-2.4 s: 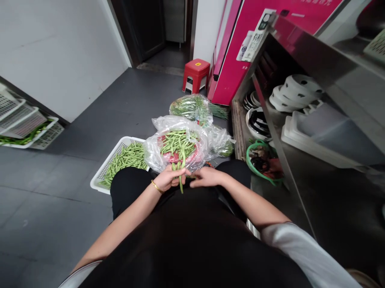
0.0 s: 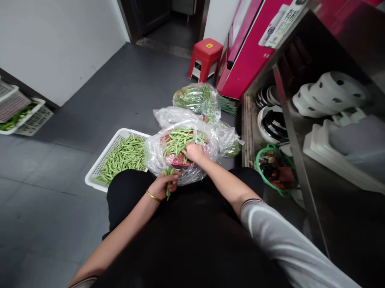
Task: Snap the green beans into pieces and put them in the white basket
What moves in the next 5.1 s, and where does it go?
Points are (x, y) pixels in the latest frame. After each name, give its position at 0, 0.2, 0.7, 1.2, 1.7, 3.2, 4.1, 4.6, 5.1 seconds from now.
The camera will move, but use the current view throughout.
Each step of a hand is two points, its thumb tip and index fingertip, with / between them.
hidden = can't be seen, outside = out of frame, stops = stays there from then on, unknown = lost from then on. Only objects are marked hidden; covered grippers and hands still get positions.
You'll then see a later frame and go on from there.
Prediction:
handful of green bean pieces: (169, 178) (165, 177) (175, 176) (180, 194) (171, 183) (173, 178) (182, 185) (170, 188) (175, 194)
green bean: hidden (187, 155) (186, 175) (199, 170) (191, 180) hidden hidden hidden hidden
green bean: hidden hidden hidden hidden hidden hidden (192, 172) (182, 171) hidden
left hand: (179, 177)/(180, 174) (176, 170)/(175, 172) (186, 170)/(186, 167) (187, 186)/(194, 183) (179, 173)/(178, 176) (181, 169)/(181, 170) (192, 181)/(188, 176) (179, 183)/(177, 179) (188, 191)/(185, 189)
right hand: (184, 150)/(188, 147) (191, 152)/(191, 152) (191, 178)/(193, 182) (202, 175)/(198, 169) (192, 177)/(190, 179) (188, 166)/(191, 167) (191, 158)/(192, 165) (181, 185)/(183, 185) (189, 175)/(194, 175)

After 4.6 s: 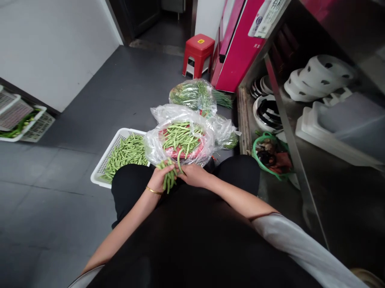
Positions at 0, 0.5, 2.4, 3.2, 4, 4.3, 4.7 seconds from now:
left hand: (177, 170)/(175, 167) (185, 176)/(183, 175) unknown
right hand: (179, 173)/(181, 173) (186, 162)/(190, 162) (181, 138)/(182, 138) (199, 175)/(197, 170) (186, 163)/(187, 164) (182, 174)/(182, 174) (181, 174)/(186, 173)

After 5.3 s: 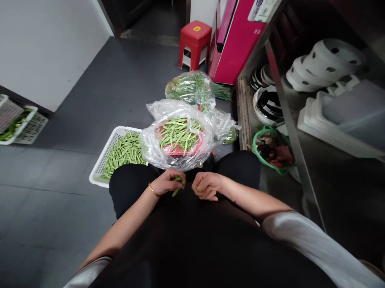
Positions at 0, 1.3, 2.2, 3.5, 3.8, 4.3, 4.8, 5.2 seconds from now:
handful of green bean pieces: (177, 186) (172, 177) (172, 179) (163, 165) (165, 165) (174, 166) (170, 172) (171, 179)
green bean: hidden (175, 162) (189, 178) hidden hidden hidden hidden hidden
green bean: hidden hidden hidden hidden hidden (182, 154) (168, 152) (180, 155)
left hand: (180, 185)/(180, 186) (179, 168)/(183, 168) (177, 164)/(176, 173) (168, 163)/(174, 161) (173, 160)/(171, 163) (181, 151)/(181, 153) (181, 161)/(178, 158) (182, 170)/(184, 164)
right hand: (193, 184)/(201, 192) (185, 213)/(190, 212) (179, 182)/(180, 180) (188, 160)/(190, 157) (177, 132)/(175, 132) (192, 164)/(187, 160) (183, 173)/(186, 182) (190, 160)/(190, 158)

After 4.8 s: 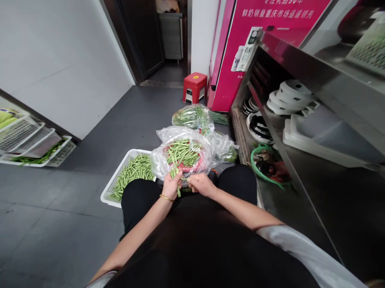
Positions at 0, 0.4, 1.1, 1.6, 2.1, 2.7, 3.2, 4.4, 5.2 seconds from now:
handful of green bean pieces: (176, 180) (176, 185) (172, 178) (178, 184) (162, 174) (173, 171) (175, 174) (181, 181) (170, 177)
green bean: (174, 163) (184, 166) hidden hidden hidden hidden hidden hidden hidden
left hand: (185, 170)/(183, 169) (185, 177)/(188, 174) (182, 178)/(176, 179) (185, 188)/(183, 184) (167, 170)/(169, 167) (181, 166)/(178, 166) (182, 168)/(180, 168) (190, 185)/(188, 183) (175, 171)/(175, 171)
right hand: (186, 181)/(189, 189) (192, 170)/(192, 169) (178, 186)/(182, 186) (184, 179)/(188, 188) (176, 164)/(181, 162) (187, 179)/(191, 183) (192, 167)/(196, 171) (189, 181)/(193, 186) (170, 159)/(171, 158)

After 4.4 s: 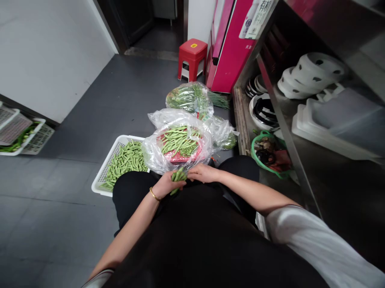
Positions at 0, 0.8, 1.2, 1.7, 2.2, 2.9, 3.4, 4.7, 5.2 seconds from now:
handful of green bean pieces: (178, 178) (165, 172) (174, 169) (176, 181) (171, 176) (177, 176) (166, 169) (174, 184) (174, 183)
left hand: (188, 183)/(186, 179) (171, 166)/(170, 165) (183, 166)/(179, 164) (186, 179)/(181, 174) (181, 175)/(176, 167) (184, 175)/(181, 172) (172, 165)/(172, 163) (181, 179)/(178, 174) (183, 181)/(179, 176)
right hand: (186, 178)/(191, 183) (164, 151)/(165, 150) (185, 186)/(187, 188) (183, 166)/(186, 167) (180, 186)/(184, 184) (189, 152)/(187, 162) (166, 143)/(169, 144) (184, 167)/(185, 165) (183, 181)/(185, 177)

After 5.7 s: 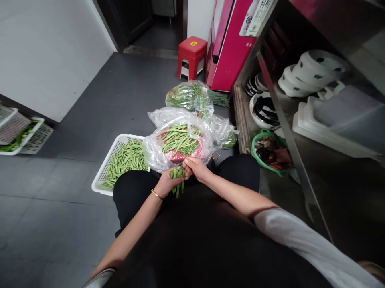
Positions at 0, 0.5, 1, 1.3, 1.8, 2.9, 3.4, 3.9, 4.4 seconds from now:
handful of green bean pieces: (178, 178) (105, 160) hidden hidden hidden hidden hidden hidden hidden
green bean: hidden hidden (165, 139) (159, 145) (173, 155) (179, 174) (182, 174) (177, 167) (158, 168)
left hand: (187, 179)/(184, 172) (115, 157)/(110, 157) (110, 151)/(112, 154) (133, 160)/(137, 160) (183, 168)/(182, 168) (184, 174)/(182, 174) (187, 180)/(184, 180) (182, 174)/(180, 174) (161, 161)/(163, 171)
right hand: (186, 158)/(184, 167) (167, 146)/(169, 142) (169, 144)/(171, 141) (181, 141)/(185, 142) (187, 177)/(190, 181) (181, 184)/(186, 182) (187, 178)/(188, 176) (182, 170)/(185, 174) (178, 138)/(180, 137)

